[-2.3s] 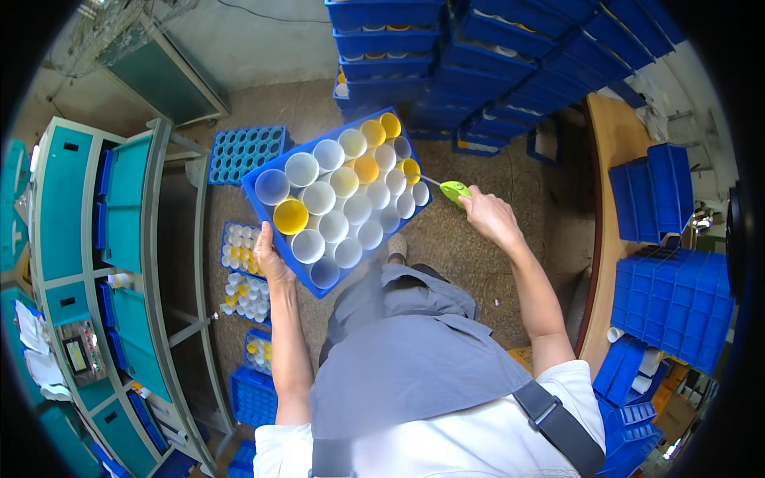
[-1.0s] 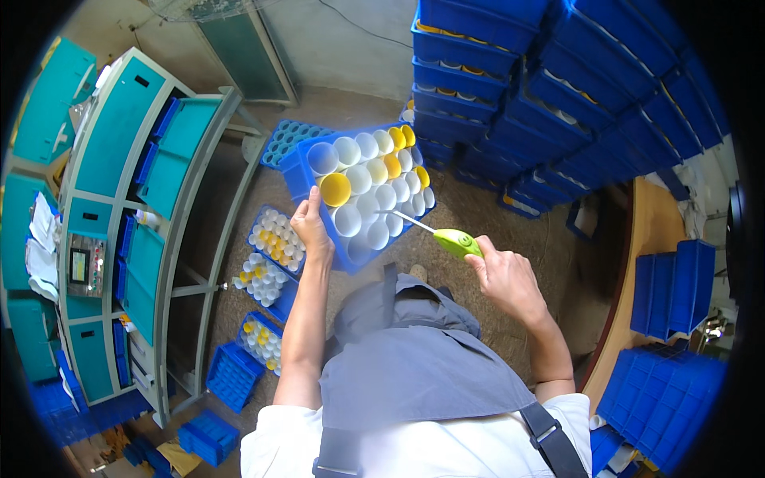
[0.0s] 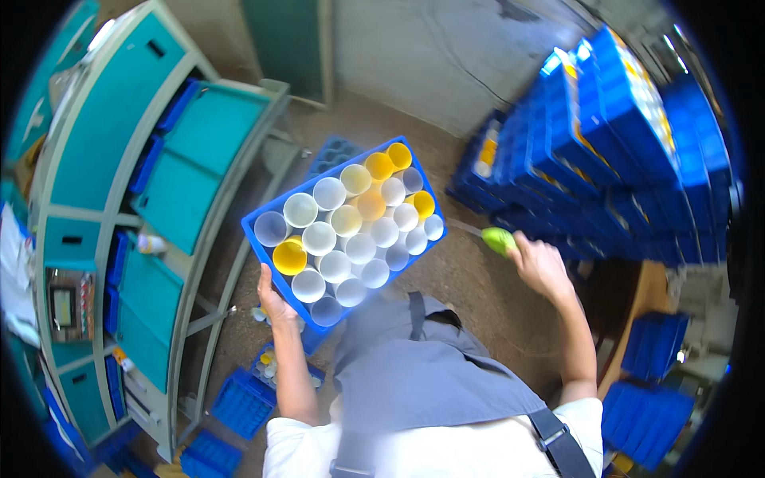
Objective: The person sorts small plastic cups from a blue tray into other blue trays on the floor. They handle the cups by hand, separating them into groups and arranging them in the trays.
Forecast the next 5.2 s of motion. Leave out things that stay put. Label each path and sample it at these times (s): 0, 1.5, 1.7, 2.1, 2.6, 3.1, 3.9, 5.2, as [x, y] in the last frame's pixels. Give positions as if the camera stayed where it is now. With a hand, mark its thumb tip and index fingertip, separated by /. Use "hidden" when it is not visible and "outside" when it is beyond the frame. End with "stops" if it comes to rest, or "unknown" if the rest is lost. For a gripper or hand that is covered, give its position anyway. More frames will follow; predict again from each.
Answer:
green air blow gun: [498, 240] [545, 435] [588, 426] [675, 380] hidden hidden hidden hidden
left hand: [264, 265]/[278, 253] [503, 405]/[509, 391] [547, 440]/[556, 427] [668, 380]/[670, 373] outside outside outside outside
right hand: [511, 249]/[520, 245] [543, 430]/[546, 430] [586, 423]/[586, 423] [542, 453]/[542, 455] outside outside outside outside

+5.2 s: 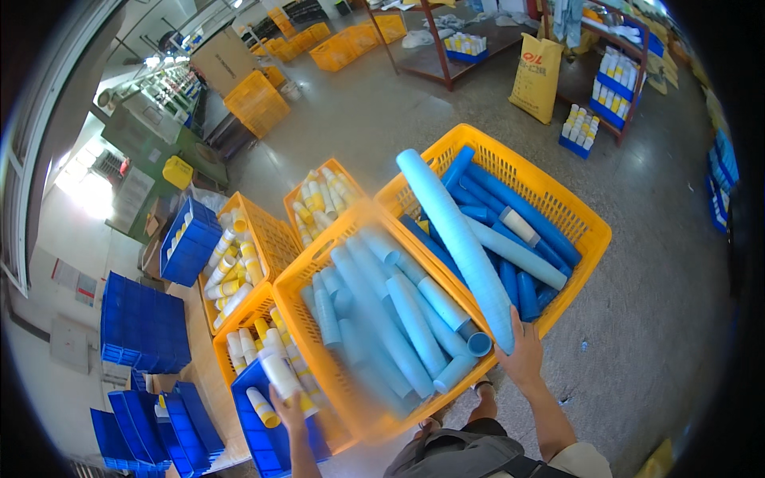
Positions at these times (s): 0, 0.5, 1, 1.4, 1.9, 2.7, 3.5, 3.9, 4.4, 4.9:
blue plastic tray: [275, 418] [275, 418] [275, 418] [277, 411] [274, 426] [356, 430] stops
long stack of light blue cups: [460, 245] [488, 266] [458, 249] [435, 267] [455, 288] [381, 474] outside [384, 475] outside outside
short stack of white and yellow cups: [285, 380] [372, 351] [372, 351] [372, 351] [372, 351] hidden hidden hidden hidden hidden
short stack of white and yellow cups: [263, 407] [264, 403] [260, 403] [297, 378] [347, 341] hidden hidden hidden hidden hidden
left hand: [296, 393]/[274, 385] [273, 410]/[248, 408] [277, 415]/[264, 412] [321, 425]/[295, 433] [314, 443]/[311, 451] outside/[265, 466] [310, 455]/[335, 445] [314, 435]/[343, 428] [305, 452]/[333, 441] [330, 450]/[358, 441]
right hand: [500, 347]/[516, 309] [522, 340]/[528, 302] [515, 327]/[519, 288] [497, 315]/[490, 275] [504, 353]/[502, 310] outside [324, 404]/[326, 412] [330, 391]/[327, 408] [323, 401]/[324, 418] [348, 396]/[347, 408]

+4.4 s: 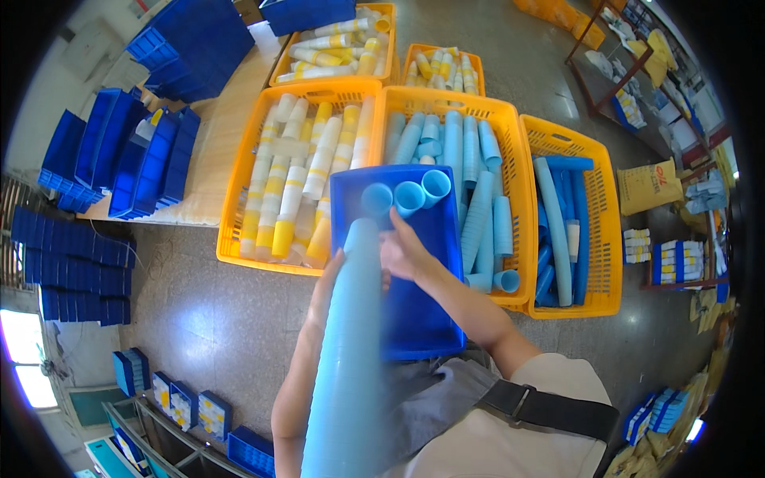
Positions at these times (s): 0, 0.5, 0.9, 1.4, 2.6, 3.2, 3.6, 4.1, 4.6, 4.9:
long stack of light blue cups: [349, 341] [376, 353] [365, 358] [353, 374] [331, 400] [345, 409] [343, 421] [367, 417] [359, 418] [356, 422]
left hand: [334, 251]/[369, 259] [373, 266]/[403, 276] [362, 265]/[397, 281] [344, 302]/[382, 311] [325, 337]/[362, 343] [347, 346]/[380, 355] [331, 366]/[367, 371] [357, 383]/[383, 386] [349, 382]/[382, 385] [338, 390]/[372, 392]
right hand: [382, 213]/[359, 230] [415, 227]/[397, 237] [411, 227]/[381, 244] [390, 246]/[362, 259] [371, 280]/[357, 288] [400, 302]/[380, 308] [386, 295]/[366, 305] [409, 310]/[390, 320] [403, 318]/[382, 337] [371, 329]/[357, 342]

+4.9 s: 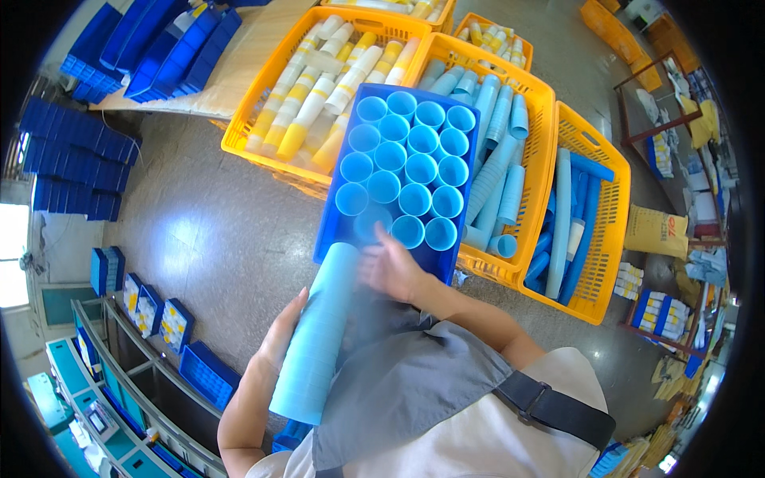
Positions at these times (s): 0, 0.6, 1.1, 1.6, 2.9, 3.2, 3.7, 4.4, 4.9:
blue plastic tray: [398, 179] [398, 179] [398, 179] [398, 179] [395, 192] [271, 230] [165, 223] [83, 246] [73, 293]
long stack of light blue cups: [316, 335] [336, 338] [354, 332] [335, 328] hidden hidden hidden hidden hidden
left hand: [306, 289]/[341, 306] [333, 334]/[345, 311] [352, 323]/[355, 306] [327, 328]/[332, 305] [355, 257]/[362, 256] [197, 241]/[188, 236] [117, 260]/[112, 261] [178, 335]/[185, 332] [96, 313]/[101, 317]
right hand: [359, 235]/[341, 248] [380, 299]/[359, 278] [397, 301]/[376, 283] [367, 299]/[342, 284] [485, 164]/[505, 136] [357, 180]/[366, 175] [169, 197]/[174, 195] [84, 228]/[86, 228] [72, 276]/[74, 278]

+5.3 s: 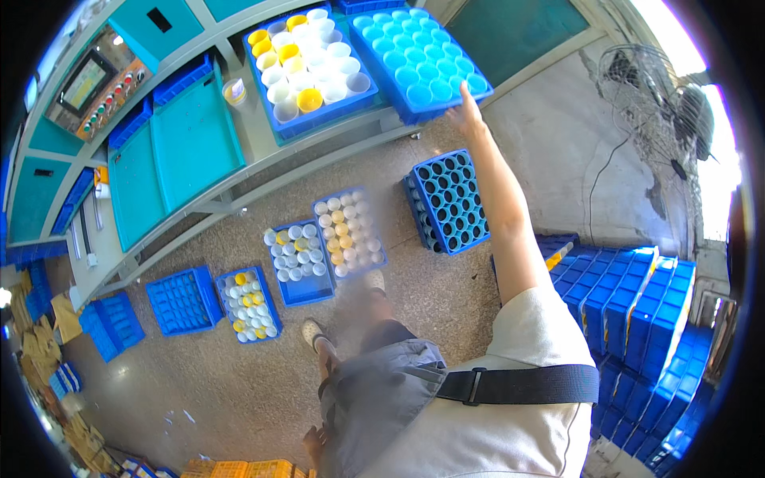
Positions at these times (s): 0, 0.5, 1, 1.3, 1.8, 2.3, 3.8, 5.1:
blue plastic tray: [416, 62] [383, 35] stops
left hand: [314, 425]/[316, 422] [304, 402]/[304, 402] [236, 377]/[234, 373] [269, 417]/[271, 412] [232, 387]/[239, 384] [316, 424]/[322, 421] outside outside
right hand: [463, 82]/[453, 91] [396, 117]/[396, 128] [165, 157]/[163, 147] [122, 124]/[125, 107] [151, 212]/[146, 209] [321, 330]/[326, 321] [283, 375]/[288, 369] [315, 426]/[319, 419]

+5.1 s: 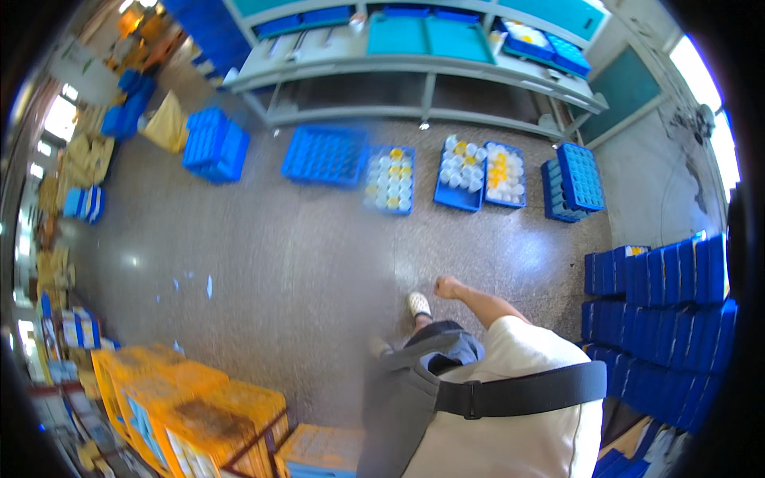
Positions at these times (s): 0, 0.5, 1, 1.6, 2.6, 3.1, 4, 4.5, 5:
empty blue plastic tray: hidden [431, 268] [434, 225] [463, 230] [477, 239] stops
left hand: outside [400, 286]/[390, 261] [466, 254]/[465, 234] [399, 179]/[396, 171] [415, 182]/[411, 179] [416, 220]/[416, 220] [337, 218]/[336, 217] [351, 206]/[358, 202] [349, 205]/[357, 200]
right hand: [433, 290]/[437, 288] [490, 283]/[490, 292] [486, 226]/[471, 247] [475, 249]/[472, 252] [471, 165]/[470, 166] unknown

